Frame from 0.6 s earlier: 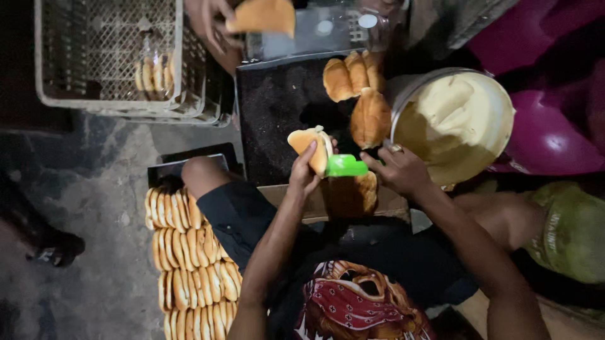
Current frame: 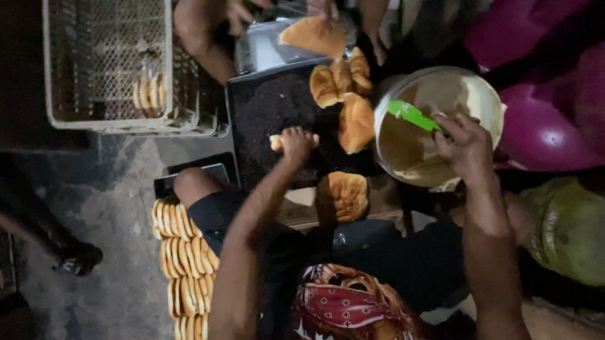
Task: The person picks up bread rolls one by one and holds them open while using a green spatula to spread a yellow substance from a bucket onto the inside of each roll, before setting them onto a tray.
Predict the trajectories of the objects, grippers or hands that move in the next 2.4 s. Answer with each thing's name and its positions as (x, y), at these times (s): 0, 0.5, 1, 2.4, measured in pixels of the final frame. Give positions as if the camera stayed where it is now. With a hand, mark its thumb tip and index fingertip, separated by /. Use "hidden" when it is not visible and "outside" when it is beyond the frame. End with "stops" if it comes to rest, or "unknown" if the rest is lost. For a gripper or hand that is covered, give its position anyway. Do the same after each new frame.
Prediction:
green spatula: (414, 116) (436, 142) (415, 174) (358, 147)
bread roll: (292, 142) (302, 97) (302, 97) hidden
bread roll: (342, 196) (342, 196) (342, 198) (294, 147)
left hand: (305, 140)/(305, 132) (315, 148)/(311, 137) (357, 197)/(357, 180) (300, 142)/(303, 137)
right hand: (438, 133)/(437, 115) (456, 157)/(457, 147) (440, 171)/(442, 169) (389, 153)/(376, 140)

